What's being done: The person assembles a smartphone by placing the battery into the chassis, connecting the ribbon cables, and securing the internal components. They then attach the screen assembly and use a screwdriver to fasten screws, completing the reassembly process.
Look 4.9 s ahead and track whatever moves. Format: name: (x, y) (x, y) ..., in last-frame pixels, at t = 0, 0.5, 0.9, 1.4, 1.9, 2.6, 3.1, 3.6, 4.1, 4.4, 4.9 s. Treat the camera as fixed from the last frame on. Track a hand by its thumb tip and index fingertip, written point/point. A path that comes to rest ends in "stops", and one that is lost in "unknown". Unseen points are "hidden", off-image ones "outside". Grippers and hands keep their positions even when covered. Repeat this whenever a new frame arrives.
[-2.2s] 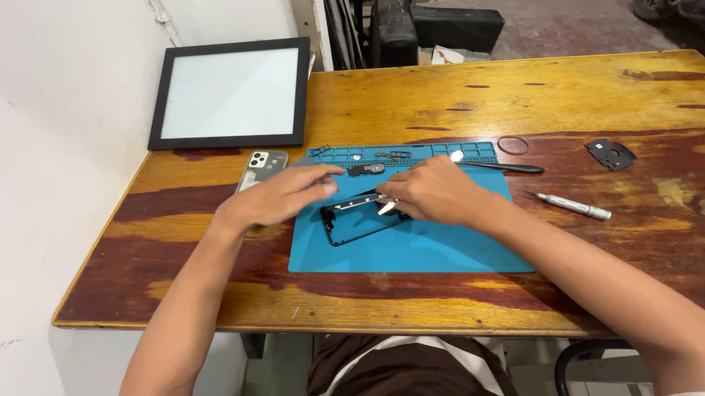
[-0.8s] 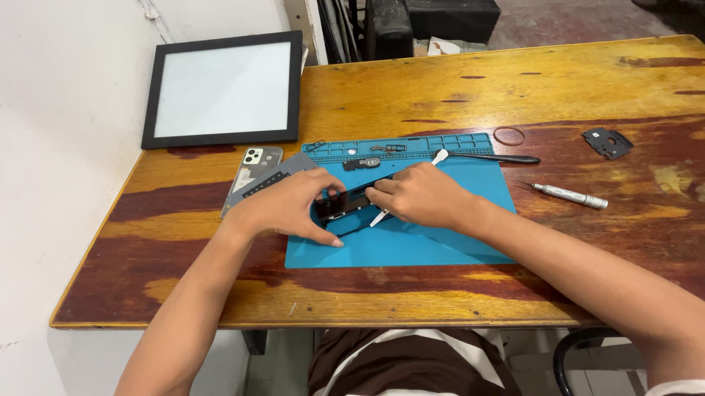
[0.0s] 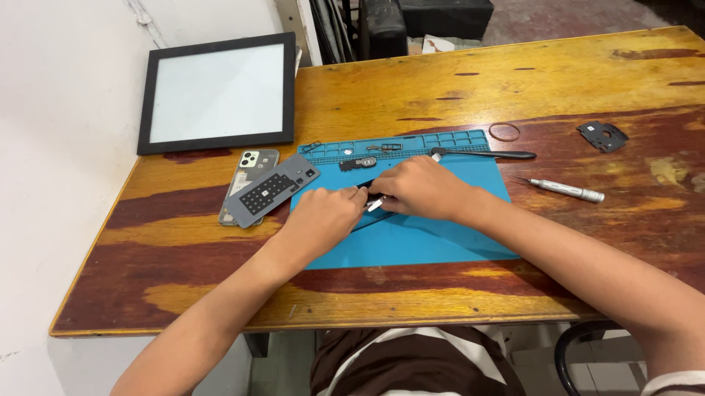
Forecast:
black smartphone with open back: (365, 202) (372, 199) (372, 200) (373, 201) (368, 203) (372, 203) (373, 201) (371, 201) (374, 200) (378, 198) (382, 191)
flat metal pry tool: (401, 184) (415, 143) (424, 180) hidden hidden hidden hidden hidden hidden (431, 171) (447, 179)
left hand: (359, 201)/(357, 198) (351, 213)/(360, 190) (360, 216)/(363, 189) (352, 217)/(364, 189) (349, 225)/(360, 193) (351, 222)/(355, 208) (347, 217)/(347, 211) (341, 220)/(365, 185) (336, 218)/(375, 181) (344, 220)/(385, 183) (345, 217)/(383, 178)
right hand: (384, 208)/(376, 192) (395, 149)/(388, 164) (414, 190)/(409, 186) (405, 220)/(396, 164) (402, 227)/(390, 172) (405, 224)/(389, 177) (400, 198)/(389, 176) (390, 202)/(370, 180) (414, 199)/(397, 170) (410, 171)/(410, 186) (416, 162)/(413, 175)

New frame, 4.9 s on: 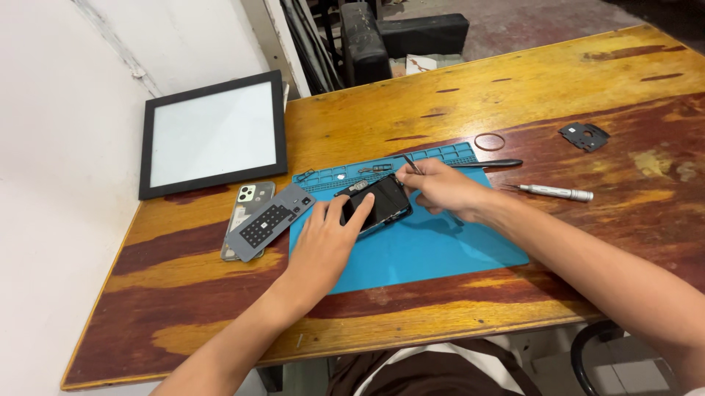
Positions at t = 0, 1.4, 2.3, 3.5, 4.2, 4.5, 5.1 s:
black smartphone with open back: (370, 208) (372, 203) (371, 207) (335, 190) (320, 189) stops
flat metal pry tool: (432, 189) (423, 193) (423, 192) hidden (389, 238) (384, 242) (396, 206)
left hand: (336, 238)/(368, 196) (343, 240)/(366, 193) (366, 231)/(368, 192) (323, 182)/(348, 174) (284, 171)/(338, 160) (284, 171)/(335, 157) (322, 185)/(325, 178)
right hand: (400, 175)/(399, 188) (397, 160)/(391, 182) (385, 173)/(391, 189) (353, 253)/(348, 213) (362, 241)/(333, 221) (364, 242)/(331, 223) (361, 210)/(347, 188)

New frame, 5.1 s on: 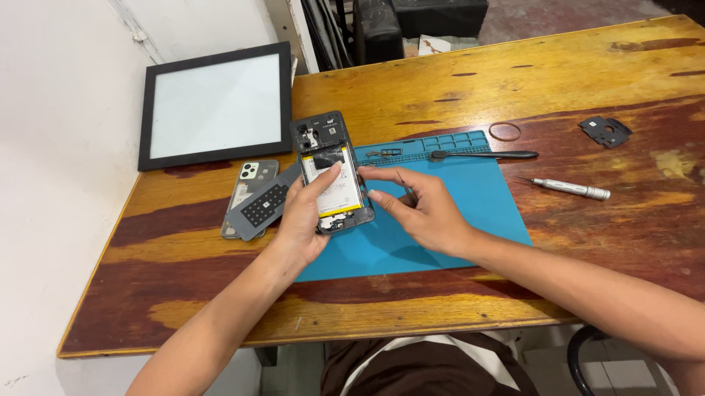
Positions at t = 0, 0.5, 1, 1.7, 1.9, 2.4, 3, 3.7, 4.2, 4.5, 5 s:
black smartphone with open back: (332, 172) (331, 172) (329, 173) (331, 172) (332, 171) (330, 171) (366, 204) (364, 201) (360, 199) stops
flat metal pry tool: (410, 195) (406, 201) (407, 195) (394, 207) (396, 209) (392, 213) (417, 152) (413, 172) (414, 191) stops
left hand: (335, 168)/(338, 163) (342, 172)/(335, 159) (343, 173)/(342, 159) (350, 176)/(350, 164) (344, 171)/(352, 162) (356, 181)/(351, 175) (388, 224)/(379, 207) (384, 217)/(377, 203) (383, 219)/(382, 200) (381, 212)/(378, 194) (381, 215)/(374, 192)
right hand: (375, 197)/(361, 174) (370, 202)/(356, 184) (372, 202)/(373, 203) (359, 209)/(373, 229) (363, 209)/(376, 229) (356, 215)/(381, 232) (393, 139)/(397, 171) (385, 157)/(390, 184) (388, 169)/(388, 186) (389, 168)/(391, 185) (382, 188)/(387, 199)

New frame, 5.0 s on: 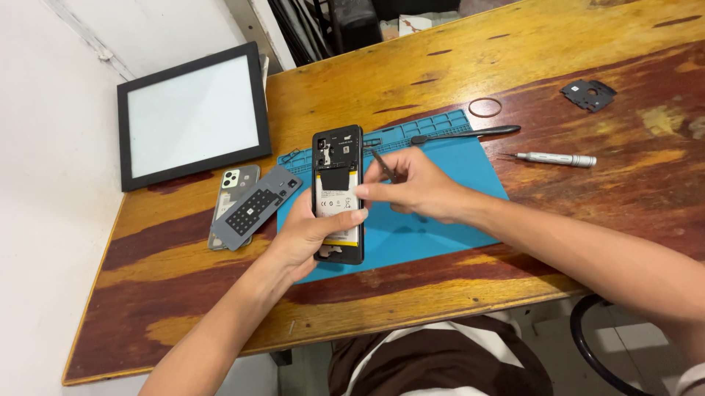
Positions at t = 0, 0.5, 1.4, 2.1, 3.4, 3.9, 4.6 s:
black smartphone with open back: (338, 195) (340, 195) (341, 182) (349, 207) (354, 209) (352, 209) (348, 213)
flat metal pry tool: (395, 183) (397, 187) hidden (384, 193) (397, 202) (411, 194) (391, 195)
left hand: (363, 214)/(356, 190) (365, 214)/(356, 189) (335, 216)/(352, 167) (322, 235)/(362, 190) (322, 247)/(351, 201) (334, 253)/(353, 210) (338, 247)/(350, 210)
right hand: (362, 186)/(369, 196) (357, 182)/(375, 198) (367, 163)/(371, 161) (393, 211)/(367, 187) (400, 220)/(382, 198) (400, 223)/(380, 206) (388, 192)/(375, 203)

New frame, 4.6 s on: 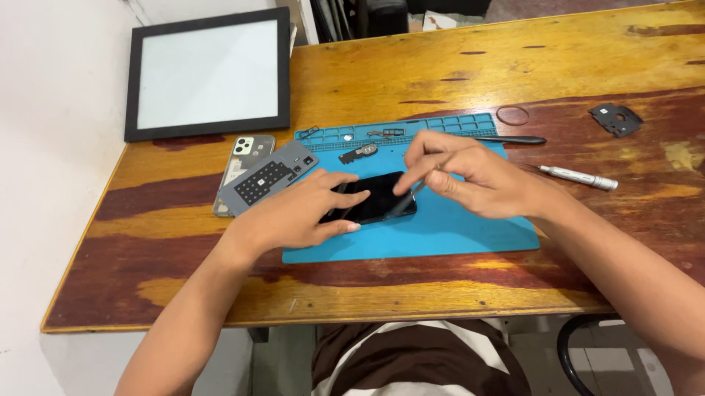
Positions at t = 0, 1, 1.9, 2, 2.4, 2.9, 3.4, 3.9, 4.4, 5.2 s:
black smartphone with open back: (367, 199) (354, 203) (357, 203) (356, 203) (362, 200) (374, 195) (373, 181) (362, 164) (363, 179) (366, 206)
flat metal pry tool: (422, 185) (415, 205) (402, 195) (402, 195) (414, 179) (424, 165) (440, 141) (445, 130) (421, 145) (423, 168)
left hand: (353, 232)/(369, 196) (335, 215)/(340, 165) (328, 228)/(338, 167) (329, 229)/(338, 168) (353, 237)/(368, 201) (350, 219)/(371, 187) (352, 198)/(370, 171) (349, 169)/(361, 142) (354, 192)/(367, 170) (359, 188)/(368, 177)
right hand: (422, 181)/(403, 191) (405, 224)/(399, 218) (399, 195)/(398, 196) (401, 195)/(398, 194) (406, 180)/(404, 182) (417, 167)/(414, 167) (434, 140)/(430, 143) (438, 121)/(430, 132) (416, 151)/(409, 147) (400, 190)/(396, 163)

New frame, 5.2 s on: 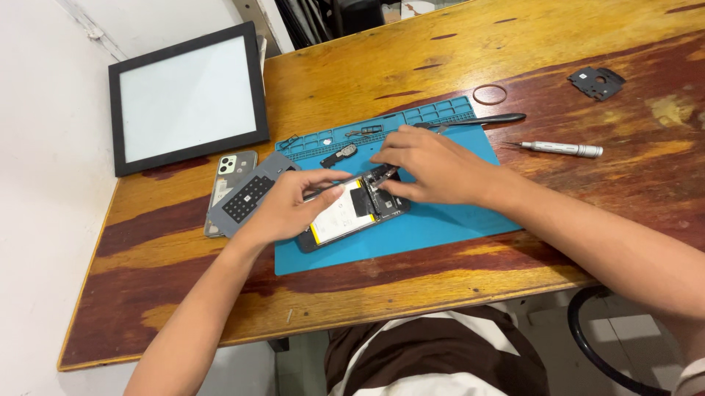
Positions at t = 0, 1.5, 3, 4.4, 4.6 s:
black smartphone with open back: (352, 208) (371, 234) (366, 218) (341, 169) (344, 169)
flat metal pry tool: (403, 163) (395, 199) (447, 141) (377, 196) (373, 200)
left hand: (342, 192)/(352, 179) (355, 257)/(370, 227) (354, 223)/(367, 195) (337, 180)/(322, 150) (343, 188)/(328, 166)
right hand: (384, 188)/(376, 161) (410, 242)/(397, 218) (419, 163)/(413, 168) (369, 194)/(366, 184) (366, 196)/(364, 190)

